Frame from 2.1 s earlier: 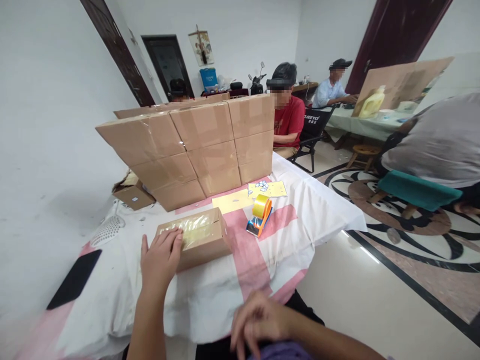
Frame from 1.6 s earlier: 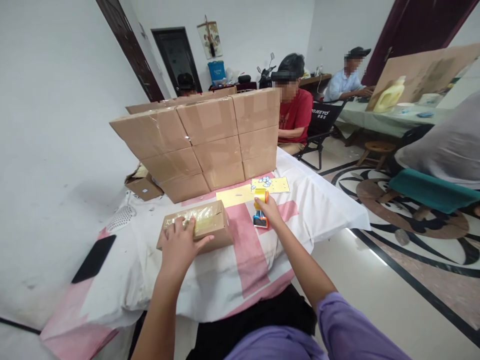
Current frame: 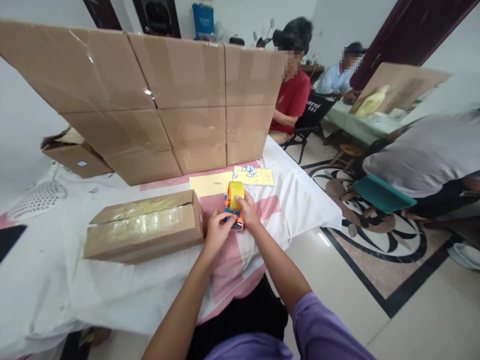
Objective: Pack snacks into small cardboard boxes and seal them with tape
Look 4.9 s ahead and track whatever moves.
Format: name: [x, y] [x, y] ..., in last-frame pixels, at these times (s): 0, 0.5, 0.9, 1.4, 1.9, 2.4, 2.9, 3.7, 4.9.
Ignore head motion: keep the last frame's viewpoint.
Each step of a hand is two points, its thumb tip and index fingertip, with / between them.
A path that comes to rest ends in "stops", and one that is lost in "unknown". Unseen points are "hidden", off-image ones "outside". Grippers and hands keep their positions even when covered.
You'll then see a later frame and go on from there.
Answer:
orange and blue tape dispenser: [235, 205] [236, 206] [235, 207] [235, 207] [237, 207] [239, 208] [238, 214] [239, 224] [235, 259]
strip of clear tape: hidden hidden hidden hidden [232, 222] [236, 230] [235, 244] [229, 274] [225, 311]
left hand: [234, 214]/[236, 215] [233, 214]/[234, 221] [234, 216]/[229, 227] [234, 219]/[230, 225] [239, 227]/[235, 222] [242, 234]/[236, 228] [237, 256]/[232, 245] [234, 291]/[229, 275] [224, 305]/[223, 308]
right hand: [235, 196]/[234, 192] [234, 196]/[234, 194] [234, 197]/[233, 195] [232, 197]/[233, 195] [241, 190]/[237, 195] [244, 192]/[243, 194] [239, 195]/[238, 196] [238, 204]/[238, 202] [248, 225]/[242, 228]

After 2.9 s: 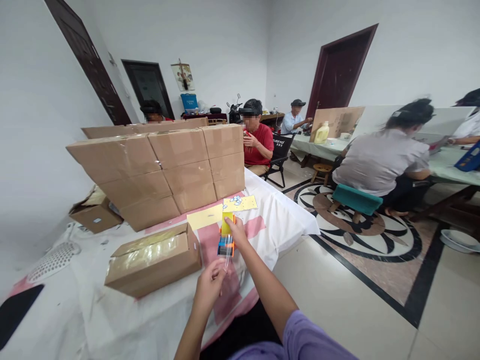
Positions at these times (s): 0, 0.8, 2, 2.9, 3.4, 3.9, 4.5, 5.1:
orange and blue tape dispenser: [227, 234] [226, 238] [224, 260] [228, 252] [226, 261] [223, 265] [223, 267] [219, 274]
strip of clear tape: [227, 259] [222, 280] [220, 302] [210, 307] [208, 322] [211, 318] [207, 324] [205, 322]
left hand: [228, 265]/[226, 262] [227, 289]/[224, 284] [219, 296]/[219, 304] [207, 302]/[208, 315] [207, 310]/[207, 320] [208, 309]/[207, 325] stops
right hand: [225, 217]/[226, 220] [222, 221]/[223, 222] [229, 232]/[227, 237] [236, 231]/[234, 234] [240, 238]/[234, 240] [234, 235]/[230, 242] [238, 242]/[233, 245] [230, 242]/[224, 252]

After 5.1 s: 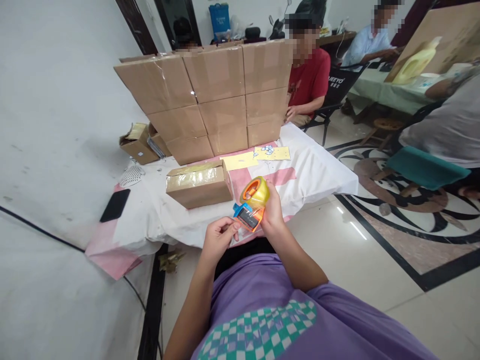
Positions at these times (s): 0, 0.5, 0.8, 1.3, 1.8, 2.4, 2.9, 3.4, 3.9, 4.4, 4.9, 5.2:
orange and blue tape dispenser: [252, 202] [290, 172] [282, 156] stops
strip of clear tape: [240, 229] [199, 229] [196, 226] [196, 210] [214, 201] [205, 182] [208, 176] [204, 174] stops
small blue-edged white label sticker: hidden hidden hidden hidden hidden hidden hidden hidden hidden [266, 147] [251, 146] [231, 176]
left hand: [240, 222]/[238, 232] [198, 226]/[198, 235] [192, 219]/[192, 227] [186, 202]/[189, 207] [199, 198]/[202, 201] [187, 204]/[187, 205] [210, 189]/[206, 181] [206, 180]/[199, 173] [213, 180]/[213, 175] [214, 185]/[212, 172] stops
right hand: [265, 178]/[258, 185] [317, 160]/[298, 163] [289, 141]/[286, 144] [280, 152]/[283, 152] [229, 179]/[224, 174] [205, 149]/[210, 154] [202, 171]/[206, 170] [202, 165]/[207, 162] [202, 164]/[208, 162] [269, 151]/[270, 150] [252, 148]/[252, 148] [237, 175]/[234, 176]

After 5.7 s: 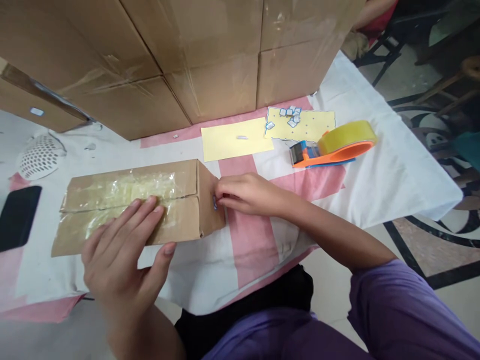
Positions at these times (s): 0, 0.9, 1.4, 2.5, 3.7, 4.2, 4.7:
small blue-edged white label sticker: [215, 202] [217, 204] [215, 203] [216, 202] [217, 203] [432, 23] [432, 23]
left hand: [170, 237]/[164, 206] [169, 238]/[164, 207] [168, 239]/[164, 206] [170, 238]/[162, 207] [171, 238]/[162, 207] [162, 248]/[157, 215] [182, 247]/[138, 264]
right hand: [221, 201]/[221, 206] [220, 201]/[221, 208] [218, 202]/[217, 198] [218, 204]/[220, 206] [218, 204]/[221, 206] [201, 243]/[195, 158] [251, 254]/[266, 139]

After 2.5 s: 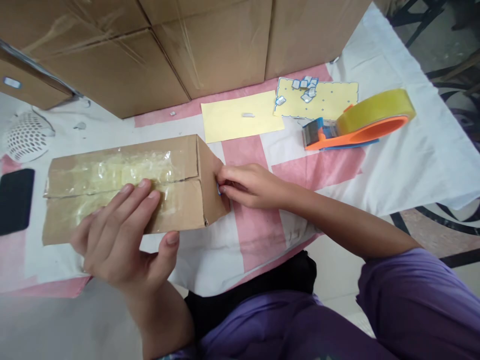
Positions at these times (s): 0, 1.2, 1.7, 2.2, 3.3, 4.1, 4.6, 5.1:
small cardboard box with glossy taped top: [133, 190] [133, 190] [130, 196] [133, 186] outside stops
small blue-edged white label sticker: [220, 188] [221, 189] outside stops
small cardboard box with open flaps: [26, 80] [26, 80] [26, 80] [26, 80] [26, 80] [7, 59] outside [84, 164]
left hand: [171, 226]/[159, 191] [171, 227]/[159, 191] [163, 237]/[154, 202] [185, 234]/[135, 255] [186, 202]/[191, 184] outside outside outside
right hand: [223, 189]/[225, 192] [223, 189]/[226, 191] [206, 231]/[195, 134] [263, 245]/[287, 106] [379, 141]/[374, 130] [373, 151]/[373, 141] [371, 146]/[372, 134] [286, 216]/[309, 176]

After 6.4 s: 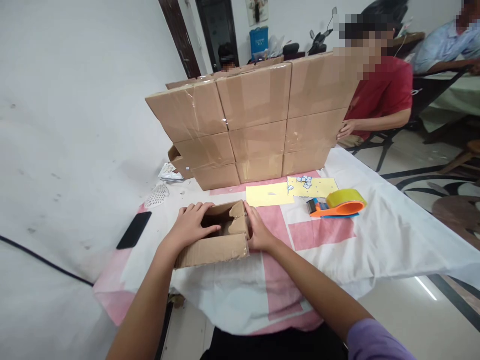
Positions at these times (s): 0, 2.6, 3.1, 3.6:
small cardboard box with open flaps: [214, 233] [226, 215] [226, 215] [225, 233]
green and white snack pack: hidden [163, 171] [155, 167] [182, 202]
left hand: [221, 225]/[215, 208] [168, 171]/[161, 170] [159, 167]/[151, 173] [176, 211]/[172, 195]

